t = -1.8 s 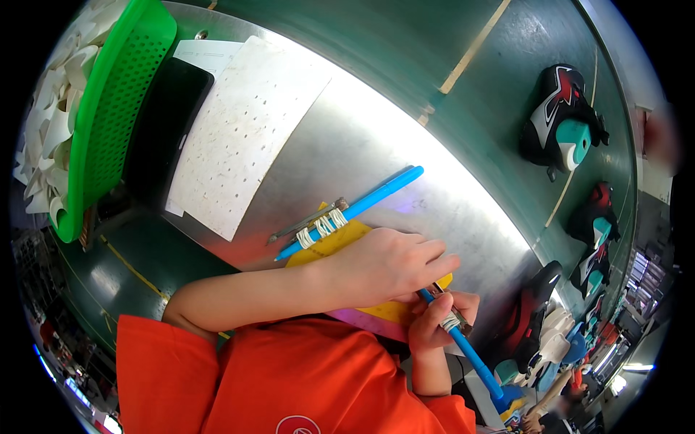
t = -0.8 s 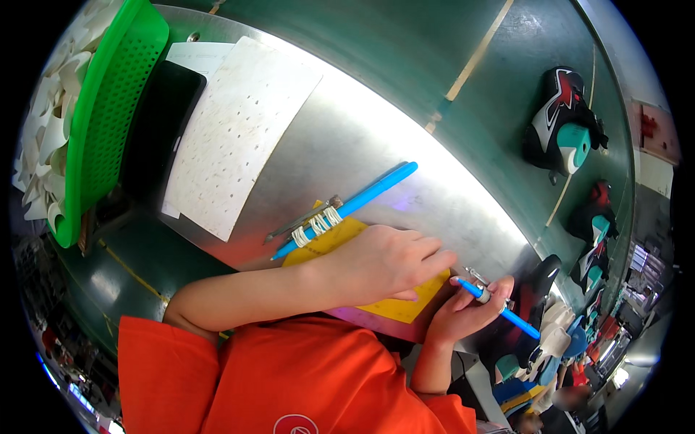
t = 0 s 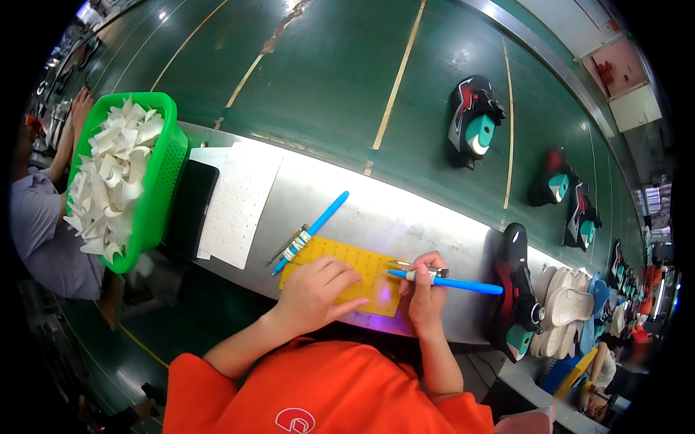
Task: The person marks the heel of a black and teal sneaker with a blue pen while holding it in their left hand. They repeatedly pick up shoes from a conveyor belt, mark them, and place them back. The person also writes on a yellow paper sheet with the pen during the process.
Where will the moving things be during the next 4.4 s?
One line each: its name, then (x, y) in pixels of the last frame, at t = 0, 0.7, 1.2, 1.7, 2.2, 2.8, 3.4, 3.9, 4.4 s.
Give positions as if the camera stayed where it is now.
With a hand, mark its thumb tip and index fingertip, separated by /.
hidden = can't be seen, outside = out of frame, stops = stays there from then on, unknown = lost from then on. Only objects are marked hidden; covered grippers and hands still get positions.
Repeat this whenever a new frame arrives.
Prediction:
blue pen tied to a metal divider: (443, 281) (435, 298) (430, 307) (436, 307) (436, 397) (469, 350) (460, 296) (452, 299) (455, 322)
blue pen tied to a metal divider: (311, 231) (311, 231) (311, 231) (311, 231) (311, 236) (393, 255) (450, 289) (445, 294) (452, 314)
left hand: (363, 299)/(357, 281) (363, 304)/(357, 293) (363, 303)/(359, 295) (363, 303)/(358, 295) (297, 261)/(289, 251) (375, 287)/(373, 271) (422, 320)/(430, 297) (418, 335)/(427, 298) (419, 340)/(419, 312)
right hand: (419, 266)/(415, 270) (412, 280)/(408, 285) (407, 283)/(407, 289) (423, 287)/(422, 286) (399, 389)/(397, 384) (429, 357)/(430, 351) (432, 309)/(432, 297) (427, 310)/(429, 297) (434, 321)/(428, 302)

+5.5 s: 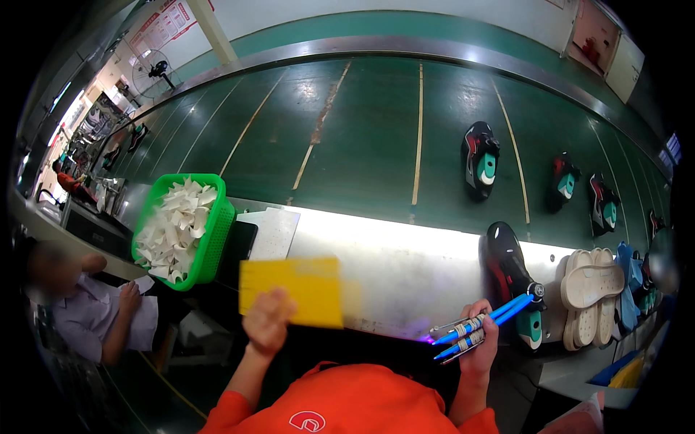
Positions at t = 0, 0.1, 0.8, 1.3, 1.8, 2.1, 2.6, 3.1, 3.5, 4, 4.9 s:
blue pen tied to a metal divider: (478, 323) (475, 322) (517, 367) (540, 371) (556, 204) (482, 172) (346, 258) (368, 251) (324, 256) (313, 272) (456, 326)
blue pen tied to a metal divider: (481, 334) (480, 332) (509, 379) (525, 381) (527, 216) (463, 174) (325, 265) (354, 261) (318, 270) (307, 283) (461, 338)
yellow paper sheet: (291, 291) (258, 254) (243, 255) stops
black, red and teal sneaker: (513, 282) (513, 282) (513, 282) (488, 284) (469, 279) stops
black, red and teal sneaker: (480, 159) (480, 159) (480, 159) (480, 159) (480, 159) (480, 159) (480, 159) (480, 159) (413, 152) (302, 147) (302, 147)
black, red and teal sneaker: (563, 180) (563, 180) (563, 180) (563, 180) (563, 180) (563, 180) (563, 180) (529, 167) (440, 122) (390, 106) (390, 106)
black, red and teal sneaker: (603, 203) (603, 203) (603, 203) (603, 203) (603, 203) (603, 203) (603, 210) (551, 188) (458, 163) (336, 155) (322, 160)
left hand: (283, 308)/(291, 296) (260, 283)/(262, 267) (411, 292)/(418, 260) (504, 298)/(499, 292) (512, 258)/(518, 253) (471, 220)/(474, 219) (359, 286)/(358, 274) (372, 280)/(374, 275) (337, 282)/(339, 279) (323, 299)/(324, 294) (413, 357)/(418, 350)
right hand: (486, 314)/(475, 317) (485, 313)/(473, 316) (522, 362)/(515, 357) (547, 367)/(542, 360) (536, 221)/(527, 221) (545, 149)/(545, 148) (597, 214)/(613, 218) (551, 196)/(559, 195) (449, 175)/(468, 175) (316, 177)/(356, 158) (422, 342)/(418, 326)

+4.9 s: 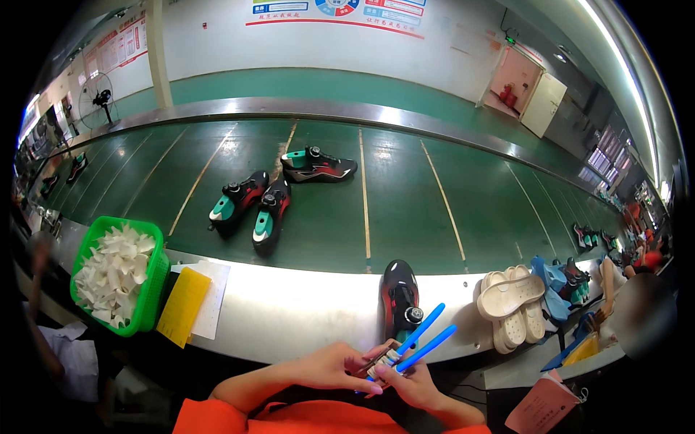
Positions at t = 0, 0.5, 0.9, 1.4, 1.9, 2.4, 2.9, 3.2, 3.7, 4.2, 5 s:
blue pen tied to a metal divider: (404, 347) (439, 352) (459, 348) (479, 345) (470, 354) (475, 365) (470, 351) (470, 336) (457, 349) (439, 349) (454, 342)
blue pen tied to a metal divider: (408, 361) (447, 360) (465, 356) (488, 352) (473, 365) (473, 374) (463, 359) (460, 347) (440, 351) (422, 348) (436, 345)
black, red and teal sneaker: (401, 306) (401, 306) (401, 306) (401, 306) (401, 306) (401, 306) (377, 297) (348, 326) (354, 327) (358, 327) (365, 328)
black, red and teal sneaker: (239, 202) (239, 202) (188, 191) (201, 195) stops
black, red and teal sneaker: (318, 166) (318, 166) (318, 166) (328, 166) (239, 208) (242, 218) stops
black, red and teal sneaker: (271, 215) (263, 209) (203, 200) (221, 202) stops
left hand: (373, 380)/(374, 376) (279, 212)/(277, 201) (224, 204)/(218, 198) (320, 181)/(318, 149) (230, 213)/(213, 188) (395, 262)/(379, 265) (381, 253)/(364, 246) (375, 310)/(362, 284) (384, 314)/(384, 282) (384, 314)/(386, 281) (383, 320)/(389, 284)
right hand: (378, 365)/(370, 354) (418, 357)/(427, 338) (433, 358)/(439, 343) (462, 352)/(457, 343) (457, 358)/(457, 347) (470, 361)/(472, 354) (458, 350)/(470, 341) (461, 335)/(476, 324) (433, 343)/(444, 342) (416, 333)/(457, 333) (441, 339)/(485, 325)

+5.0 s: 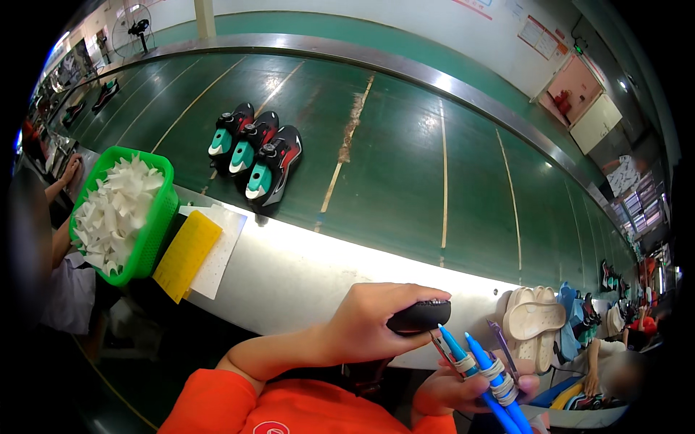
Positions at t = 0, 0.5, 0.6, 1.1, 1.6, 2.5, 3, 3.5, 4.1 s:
blue pen tied to a metal divider: (495, 380) (511, 375) (510, 376) (505, 353) (452, 360) (451, 420) (437, 426) (428, 431) outside
blue pen tied to a metal divider: (476, 378) (491, 378) (490, 379) (490, 368) (448, 371) (472, 432) outside outside outside
black, red and teal sneaker: (397, 334) (404, 339) (403, 339) (376, 312) (342, 319) (346, 350) (334, 351) (321, 350) (297, 344)
left hand: (424, 332)/(445, 294) (430, 337)/(448, 300) (430, 339)/(448, 302) (419, 284)/(416, 246) (358, 290)/(340, 245) (362, 391)/(382, 348) (355, 390)/(373, 341) (349, 391)/(366, 339) (343, 382)/(355, 322)
right hand: (488, 377)/(527, 366) (504, 367)/(541, 353) (502, 372)/(540, 355) (512, 355)/(512, 342) (463, 355)/(452, 350) (469, 428)/(460, 404) outside/(442, 408) outside/(437, 413) outside/(408, 429)

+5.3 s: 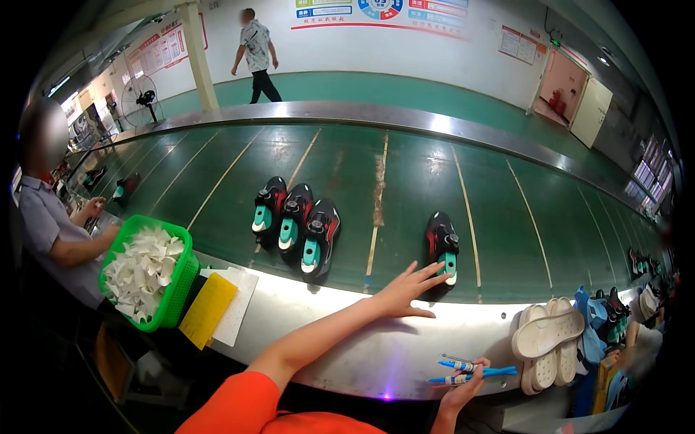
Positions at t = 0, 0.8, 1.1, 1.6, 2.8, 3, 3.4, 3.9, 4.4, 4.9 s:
blue pen tied to a metal divider: (476, 369) (466, 384) (456, 378) (467, 379) (434, 411) (433, 408) (442, 395) (476, 406) (496, 414) (465, 386)
blue pen tied to a metal divider: (469, 378) (458, 395) (446, 390) (456, 392) (411, 404) (409, 403) (423, 403) (455, 414) (472, 421) (455, 400)
black, red and teal sneaker: (319, 238) (337, 275) (349, 320) (351, 333) (343, 368) (346, 370) (349, 370) (352, 378) (350, 380) (343, 337)
left hand: (431, 314)/(448, 275) (326, 298)/(311, 253) (351, 370)/(323, 318) (376, 299)/(366, 278) (380, 362)/(382, 331) (383, 364)/(384, 334) (384, 367)/(386, 336) (384, 375)/(386, 346) (384, 375)/(383, 349) (361, 291)/(347, 275)
right hand: (484, 365)/(476, 363) (472, 379)/(463, 376) (466, 375)/(457, 372) (448, 379)/(470, 371) (412, 394)/(449, 400) (417, 394)/(457, 398) (420, 385)/(471, 381) (421, 416)/(436, 402) (452, 403)/(469, 419) (466, 385)/(470, 378)

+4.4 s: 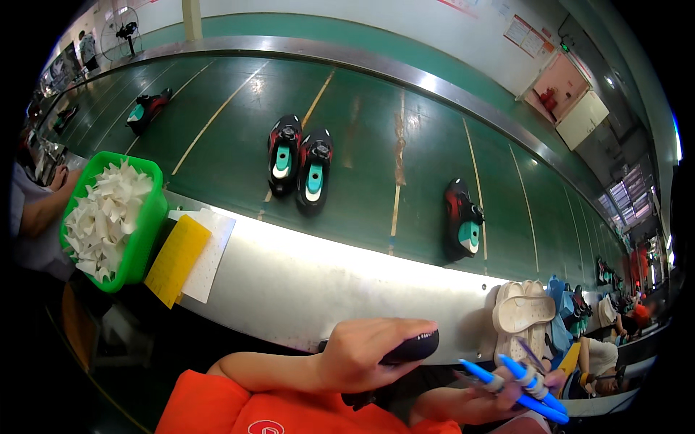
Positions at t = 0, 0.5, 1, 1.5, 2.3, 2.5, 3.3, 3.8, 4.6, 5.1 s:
blue pen tied to a metal divider: (530, 383) (481, 356) (456, 359) (480, 382) (462, 407) (458, 411) (494, 362) (456, 336) (442, 326) (443, 328)
blue pen tied to a metal divider: (508, 391) (471, 369) (450, 371) (474, 394) (482, 416) (481, 424) (490, 372) (450, 347) (434, 335) (435, 337)
black, red and teal sneaker: (391, 361) (343, 300) (335, 318) (347, 353) (346, 346) (346, 345) (353, 338) (381, 252) (409, 190) (409, 190)
black, red and teal sneaker: (315, 170) (315, 170) (315, 170) (315, 170) (315, 170) (315, 170) (315, 170) (315, 170) (352, 195) (343, 292)
left hand: (421, 349)/(429, 323) (365, 248)/(348, 229) (325, 374)/(338, 379) (354, 398)/(372, 357) unknown
right hand: (485, 374)/(508, 389) (485, 355)/(483, 348) (469, 352)/(455, 350) (497, 379)/(480, 369) (472, 414)/(460, 390) (457, 425)/(452, 396) (510, 359)/(494, 354) (466, 332)/(456, 329) (449, 322)/(441, 321) (450, 325)/(442, 322)

